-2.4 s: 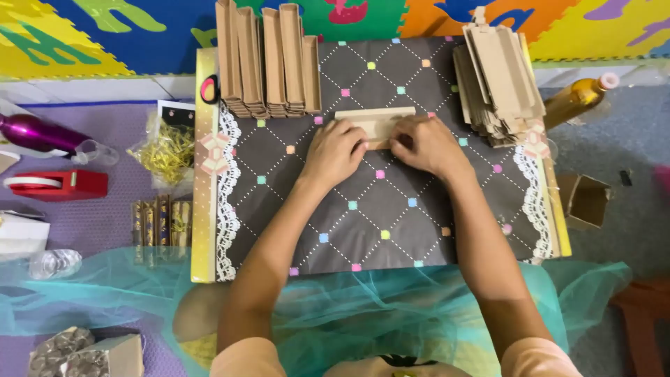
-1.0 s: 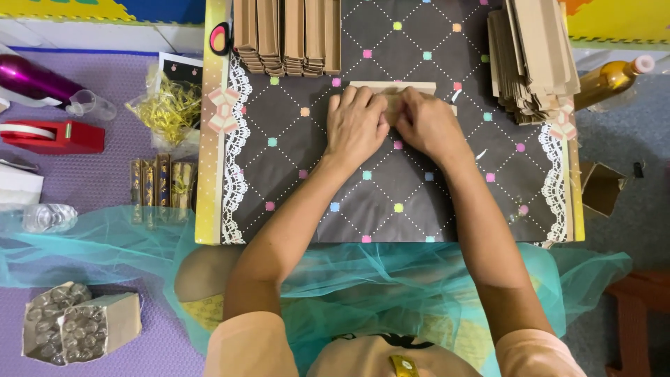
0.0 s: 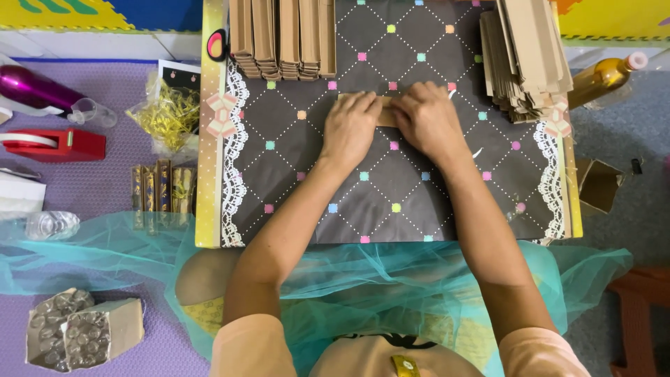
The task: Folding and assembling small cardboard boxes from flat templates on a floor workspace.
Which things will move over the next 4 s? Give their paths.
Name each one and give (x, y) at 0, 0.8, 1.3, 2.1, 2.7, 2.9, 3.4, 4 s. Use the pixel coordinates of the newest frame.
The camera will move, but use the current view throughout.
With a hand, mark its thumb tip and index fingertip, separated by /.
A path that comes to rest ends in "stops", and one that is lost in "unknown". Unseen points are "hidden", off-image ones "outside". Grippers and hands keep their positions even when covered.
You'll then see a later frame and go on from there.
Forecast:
brown cardboard box template: (387, 110) (390, 99) (390, 102) (395, 117) (389, 114) (389, 117) (388, 121) (396, 132)
left hand: (373, 112)/(381, 102) (388, 128)/(378, 91) (375, 113)/(380, 102) (381, 123)/(379, 120) (375, 120)/(376, 109) (378, 125)/(379, 116) (386, 141)/(390, 106) (391, 128)/(391, 109)
right hand: (397, 115)/(396, 106) (391, 121)/(387, 92) (409, 119)/(403, 111) (409, 120)/(413, 112) (404, 123)/(407, 116) (403, 124)/(404, 117) (408, 108)/(411, 96) (402, 111)/(406, 94)

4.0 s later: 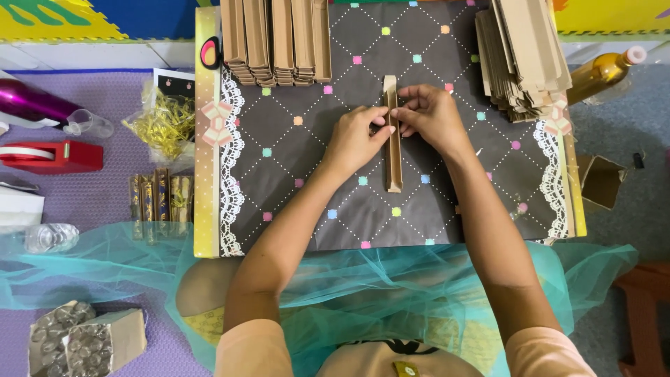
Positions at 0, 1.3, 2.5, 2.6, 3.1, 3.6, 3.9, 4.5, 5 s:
brown cardboard box template: (393, 134) (396, 154) (399, 160) (399, 160) (394, 156) (406, 147) (412, 129) (391, 113) (380, 117)
left hand: (388, 131)/(387, 111) (387, 146)/(370, 97) (390, 149)/(384, 106) (390, 149)/(385, 106) (385, 139)/(382, 102) (374, 130)/(381, 106) (375, 131)/(379, 117) (370, 123)/(370, 123) (373, 129)/(373, 96)
right hand: (398, 113)/(402, 95) (395, 118)/(395, 103) (394, 122)/(392, 115) (395, 122)/(391, 115) (385, 128)/(394, 110) (386, 135)/(395, 116) (395, 133)/(394, 123) (412, 118)/(408, 111) (417, 103)/(418, 90)

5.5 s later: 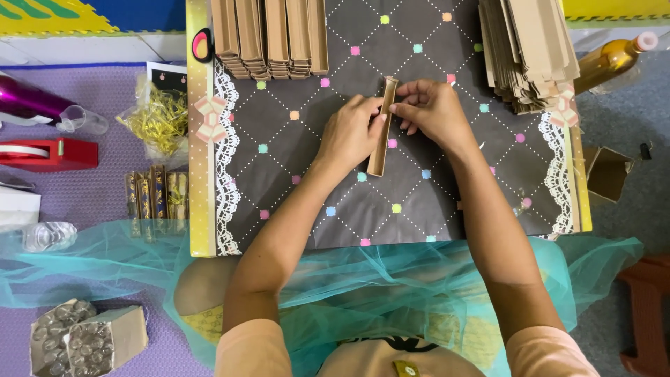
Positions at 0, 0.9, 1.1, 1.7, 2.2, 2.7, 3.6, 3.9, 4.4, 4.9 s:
brown cardboard box template: (382, 128) (391, 147) (390, 153) (388, 151) (402, 151) stops
left hand: (381, 121)/(382, 103) (386, 141)/(380, 104) (388, 144)/(381, 110) (387, 140)/(382, 107) (395, 136)/(383, 106) (396, 135)/(384, 106) (397, 139)/(388, 106) (397, 138)/(392, 104) (392, 127)/(397, 92) (391, 122)/(388, 90)
right hand: (396, 110)/(400, 95) (399, 121)/(391, 100) (402, 122)/(392, 97) (405, 107)/(397, 103) (405, 108)/(401, 103) (407, 106)/(400, 105) (408, 106)/(403, 104) (406, 111)/(401, 104) (403, 113)/(401, 105) (407, 109)/(404, 105)

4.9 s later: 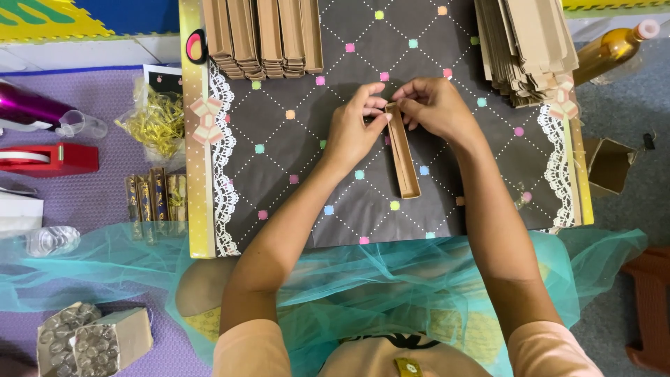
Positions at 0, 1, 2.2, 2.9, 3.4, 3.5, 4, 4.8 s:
left hand: (387, 119)/(383, 87) (389, 119)/(383, 93) (384, 119)/(383, 88) (384, 119)/(384, 89) (389, 119)/(388, 92) (389, 118)/(387, 92) (390, 119)/(390, 101) (376, 122)/(381, 104)
right hand: (403, 105)/(399, 101) (394, 107)/(390, 103) (394, 113)/(393, 109) (393, 114)/(392, 109) (397, 115)/(395, 110) (396, 114)/(395, 108) (400, 122)/(403, 105) (403, 115)/(399, 106)

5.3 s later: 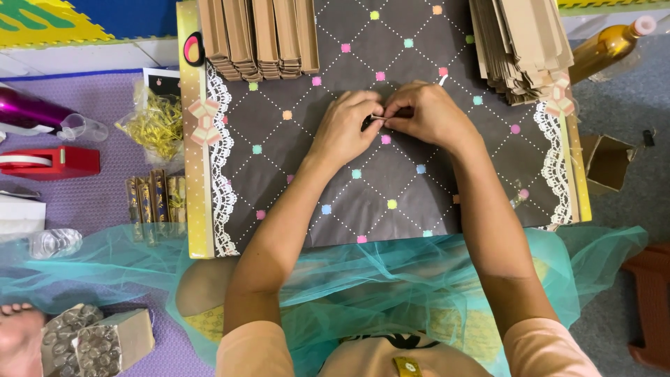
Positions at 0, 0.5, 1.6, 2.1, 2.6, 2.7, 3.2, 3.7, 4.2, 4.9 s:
brown cardboard box template: (410, 118) (385, 104) (389, 96) (377, 74) (373, 63) (377, 54) (328, 17) (309, 20) stops
brown cardboard box template: (532, 29) (532, 29) (532, 29) (532, 29) (532, 29) (532, 29) (532, 29) (532, 29) (532, 29) outside
left hand: (378, 124)/(382, 115) (364, 113)/(375, 105) (364, 115)/(369, 113) (365, 114)/(361, 78) (350, 113)/(363, 70) (350, 112)/(361, 74) (389, 124)/(392, 114) (388, 124)/(388, 108) (393, 124)/(403, 98) (391, 119)/(401, 102)
right hand: (389, 125)/(390, 119) (408, 112)/(400, 98) (424, 95)/(416, 83) (369, 119)/(366, 110) (376, 112)/(375, 104) (378, 100)/(378, 95) (342, 65)/(341, 57) (319, 61)/(316, 55) (392, 35)/(401, 20) (538, 10)/(547, 7)

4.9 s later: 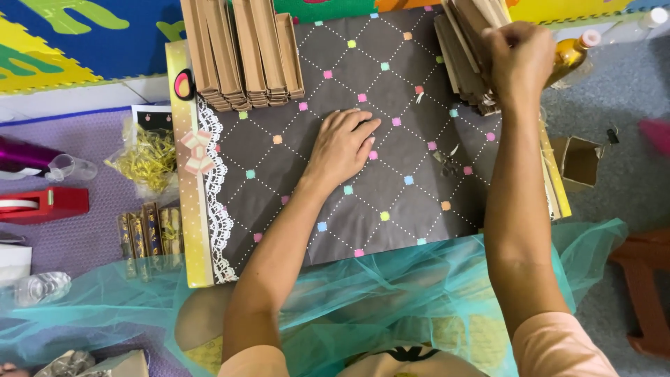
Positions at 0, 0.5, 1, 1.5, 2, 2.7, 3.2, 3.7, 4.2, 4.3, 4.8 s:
brown cardboard box template: (488, 26) (365, 100) (363, 107) (363, 108) (362, 104) (362, 105) (362, 111) stops
left hand: (370, 138)/(378, 122) (349, 117)/(347, 89) (352, 127)/(347, 128) (344, 124)/(333, 126) (354, 130)/(354, 128) (350, 129)/(351, 121) (337, 125)/(330, 90) (352, 133)/(349, 106) (355, 134)/(350, 102) (354, 135)/(349, 102) (348, 123)/(342, 109)
right hand: (490, 35)/(497, 32) (389, 117)/(385, 115) (383, 122)/(386, 116) (391, 117)/(405, 114) (363, 125)/(361, 120) (386, 111)/(382, 99) (397, 111)/(392, 84) (361, 124)/(354, 101) (360, 129)/(359, 100) (360, 128)/(357, 100) (368, 112)/(367, 108)

